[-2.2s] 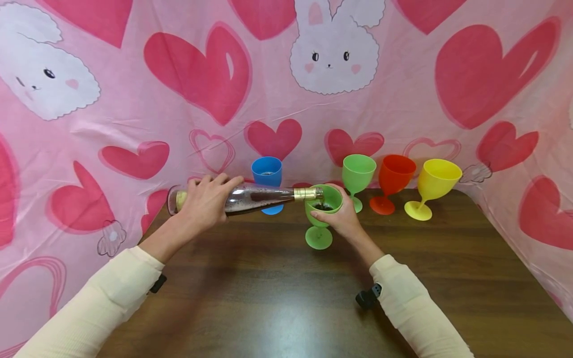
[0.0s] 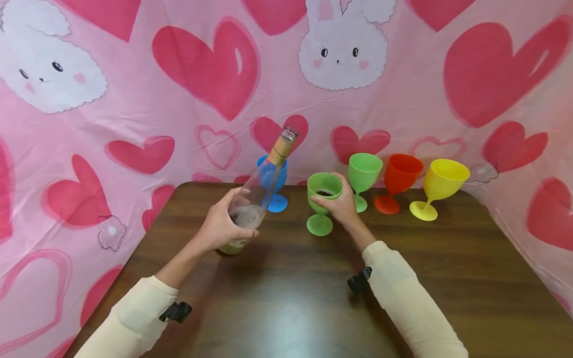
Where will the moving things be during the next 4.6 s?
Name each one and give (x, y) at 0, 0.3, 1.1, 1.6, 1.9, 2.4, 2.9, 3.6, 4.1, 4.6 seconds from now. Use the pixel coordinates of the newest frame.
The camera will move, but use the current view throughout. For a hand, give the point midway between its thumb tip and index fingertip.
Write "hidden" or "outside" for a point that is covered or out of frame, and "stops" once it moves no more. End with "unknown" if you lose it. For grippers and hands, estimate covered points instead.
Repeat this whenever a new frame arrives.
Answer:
clear glass wine bottle: (253, 200) (254, 202) (257, 207) (261, 206) stops
green plastic goblet: (323, 200) (319, 190) (318, 180) (319, 178) (323, 175) stops
green plastic goblet: (363, 178) (363, 178) (363, 178) (363, 178) (363, 178) (363, 177) (361, 176) (360, 180) (355, 191) (344, 200)
left hand: (253, 213) (253, 216) (257, 221) (260, 219) stops
right hand: (323, 186) (320, 176) (317, 164) (329, 162) (349, 161) (371, 166) (365, 164) (362, 168) (354, 180) (342, 191)

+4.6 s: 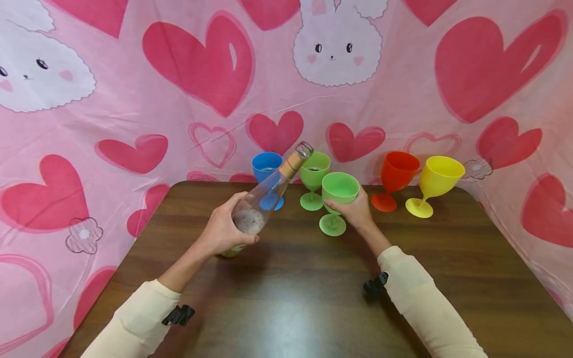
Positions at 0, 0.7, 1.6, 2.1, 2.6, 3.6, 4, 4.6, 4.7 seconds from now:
clear glass wine bottle: (257, 205) (258, 208) (245, 207) (241, 206) (237, 203) (236, 199) stops
green plastic goblet: (338, 200) (327, 211) stops
left hand: (254, 217) (249, 218) (236, 213) (234, 209) (233, 205) (233, 202) (231, 201) stops
right hand: (336, 191) (323, 202) stops

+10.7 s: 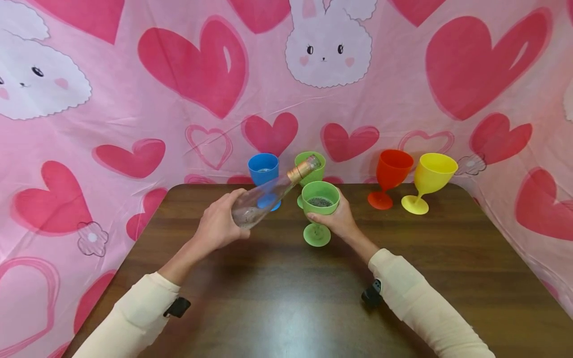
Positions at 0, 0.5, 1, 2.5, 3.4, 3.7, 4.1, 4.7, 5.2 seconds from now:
clear glass wine bottle: (256, 204) (251, 196) (252, 196) (248, 176) (245, 176) (245, 177) (242, 175) (253, 178) (262, 188)
green plastic goblet: (320, 210) (323, 205) (348, 183) (348, 171) stops
red plastic goblet: (390, 175) (390, 175) (390, 175) (390, 175) (389, 176) (392, 175) (368, 186) (329, 200) (329, 199)
left hand: (248, 214) (249, 211) (252, 213) (251, 191) (248, 191) (248, 191) (246, 191) (251, 192) (253, 196)
right hand: (316, 200) (321, 195) (350, 172) (403, 171) (399, 161) (401, 161) (371, 175) (329, 189) (327, 188)

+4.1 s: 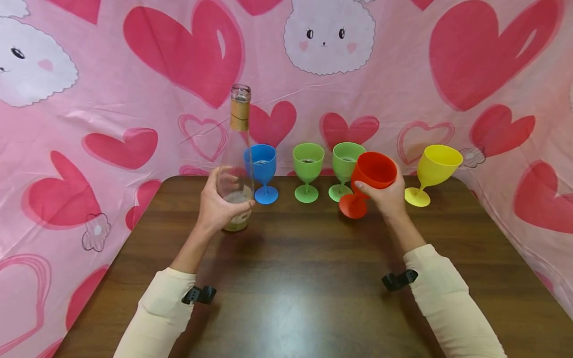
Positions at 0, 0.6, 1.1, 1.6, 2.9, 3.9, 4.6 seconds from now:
clear glass wine bottle: (236, 169) (249, 172) (258, 182) (251, 188) (243, 184) (238, 178) (238, 178)
red plastic goblet: (369, 180) (328, 194) stops
right hand: (371, 169) (328, 184) (326, 182) stops

